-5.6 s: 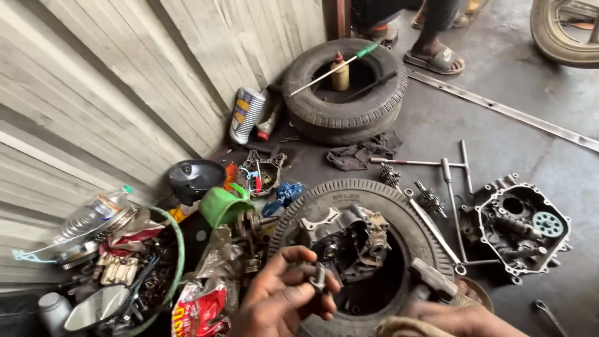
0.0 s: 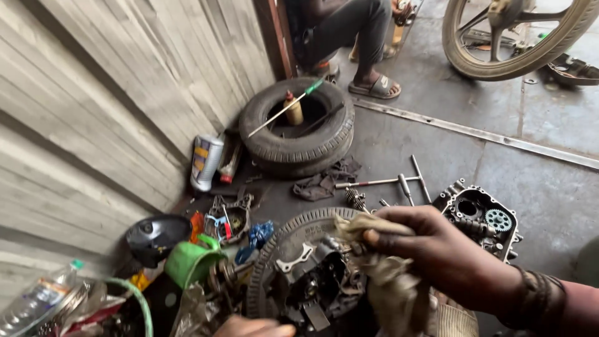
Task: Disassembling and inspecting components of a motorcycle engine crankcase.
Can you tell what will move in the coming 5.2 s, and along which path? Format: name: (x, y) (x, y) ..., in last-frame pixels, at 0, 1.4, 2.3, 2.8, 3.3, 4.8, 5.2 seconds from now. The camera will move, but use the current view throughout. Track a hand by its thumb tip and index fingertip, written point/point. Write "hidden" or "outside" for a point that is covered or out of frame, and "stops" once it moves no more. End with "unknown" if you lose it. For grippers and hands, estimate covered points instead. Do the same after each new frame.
dirty beige rag: (388, 271) (333, 296) outside (410, 239) (395, 266) (344, 320) (329, 309)
left hand: outside/(298, 324) (311, 327)/(309, 300) outside (254, 320)/(255, 305) (249, 306)/(249, 288) outside/(295, 330) outside/(292, 334)
right hand: (371, 236)/(354, 233) outside/(337, 327) (371, 320)/(365, 318) (408, 228)/(377, 215) (405, 247)/(392, 219) outside/(319, 316) outside/(320, 329)

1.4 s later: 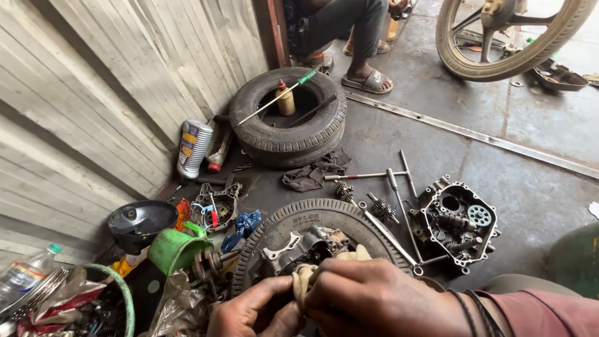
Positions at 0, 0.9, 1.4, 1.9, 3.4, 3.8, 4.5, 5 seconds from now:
dirty beige rag: (323, 273) (328, 318) (401, 216) (383, 248) (333, 298) (319, 287) (330, 284) (361, 235)
left hand: (299, 305)/(299, 280) (288, 329)/(286, 323) (243, 300)/(244, 286) (238, 284)/(237, 266) (283, 329)/(284, 307) (280, 332)/(281, 314) (283, 313)/(290, 301) (283, 320)/(292, 316)
right hand: (321, 314)/(327, 303) (360, 296)/(354, 295) (400, 204)/(369, 193) (394, 228)/(382, 202) (322, 316)/(308, 294) (327, 326)/(309, 306) (337, 316)/(313, 278) (377, 208)/(356, 182)

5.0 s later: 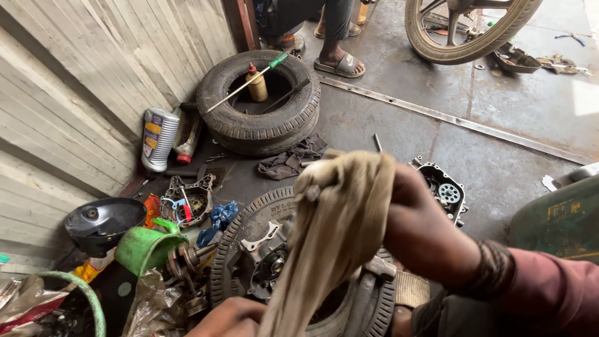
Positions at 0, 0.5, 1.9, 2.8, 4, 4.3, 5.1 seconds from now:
short steel bolt: hidden hidden (287, 275) (268, 275) (273, 281) (278, 286) (286, 306)
dirty beige rag: (332, 229) (402, 131) (315, 267) (320, 261) (305, 267) (311, 286) (309, 292)
left hand: (260, 318)/(269, 313) (303, 333)/(300, 313) (281, 293)/(272, 279) (255, 285)/(254, 282) (276, 293)/(263, 276) (275, 306)/(274, 289) (278, 309)/(273, 308)
right hand: (348, 201)/(326, 175) (420, 102)/(403, 96) (329, 267)/(309, 244) (329, 253)/(309, 237) (301, 282)/(285, 265) (310, 280)/(291, 274) (318, 331)/(306, 314)

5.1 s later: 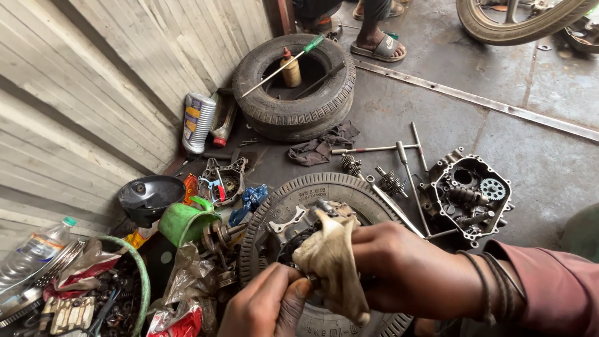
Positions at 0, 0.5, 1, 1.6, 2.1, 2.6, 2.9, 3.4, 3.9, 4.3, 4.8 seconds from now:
short steel bolt: (312, 279) (289, 263) (293, 265) (305, 274) hidden hidden hidden (305, 296) (328, 281) (322, 268) (295, 236)
dirty beige rag: (332, 262) (350, 260) (358, 243) (352, 272) (320, 264) (317, 280) (318, 290) (391, 218) (377, 189) stops
left hand: (303, 281)/(299, 280) (277, 263)/(294, 280) (288, 278)/(287, 268) (303, 287)/(295, 272) (314, 293)/(306, 270) (313, 295)/(298, 280) (297, 285)/(304, 318) (298, 308)/(300, 300) (320, 291)/(318, 273) (320, 277)/(331, 264) (292, 235)/(303, 216)
right hand: (340, 302)/(330, 285) (361, 284)/(336, 255) (350, 237)/(328, 219) (333, 269)/(308, 264) (330, 274)/(317, 269) (327, 286)/(348, 274) (339, 300)/(357, 287) (403, 169)/(389, 185) (369, 275)/(334, 242) (350, 302)/(322, 273) (304, 247)/(295, 228)

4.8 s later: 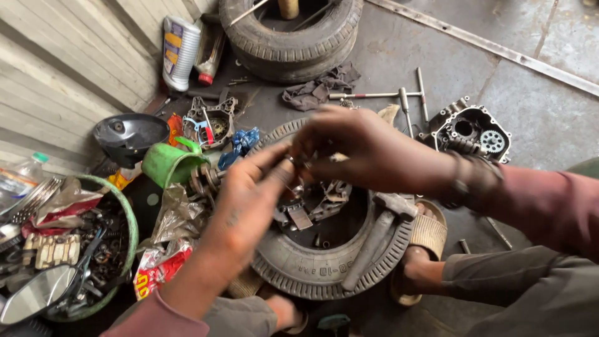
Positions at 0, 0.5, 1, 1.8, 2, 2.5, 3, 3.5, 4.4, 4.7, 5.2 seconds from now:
short steel bolt: (298, 165) (346, 141) (333, 165) hidden hidden hidden hidden hidden hidden hidden hidden
left hand: (294, 163)/(306, 145) (237, 136)/(246, 128) (260, 155)/(263, 145) (289, 163)/(289, 151) (293, 160)/(292, 149) (295, 157)/(294, 144) (296, 156)/(295, 144) (298, 158)/(296, 146) (299, 160)/(302, 153) stops
right hand: (307, 175)/(298, 154) (356, 143)/(354, 136) (341, 168)/(339, 162) (339, 169)/(344, 168) (339, 171)/(345, 167) (341, 172)/(346, 168) stops

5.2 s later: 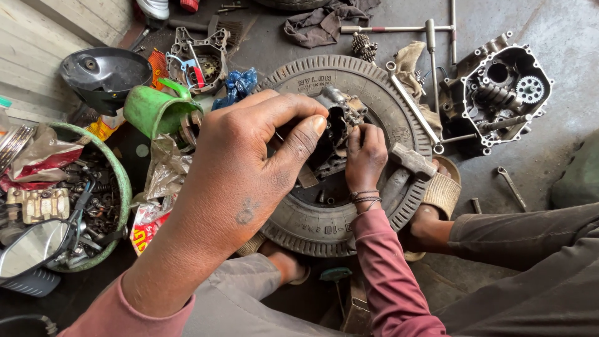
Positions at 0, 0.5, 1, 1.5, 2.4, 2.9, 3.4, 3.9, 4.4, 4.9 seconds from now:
left hand: (321, 125)/(322, 116) (325, 128)/(323, 117) (325, 131)/(325, 118) (324, 133)/(324, 119) (321, 132)/(323, 121) (322, 136)/(323, 120) (331, 148)/(332, 127) (313, 149)/(310, 130) (312, 150)/(311, 132) (307, 166)/(311, 131)
right hand: (355, 128)/(359, 130) (354, 125)/(359, 132) (348, 125)/(357, 121) (362, 116)/(359, 135) (352, 122)/(355, 123) (352, 123)/(358, 124) (449, 122)/(435, 125) (469, 135)/(466, 139) (472, 122)/(482, 122) (374, 135)/(382, 130)

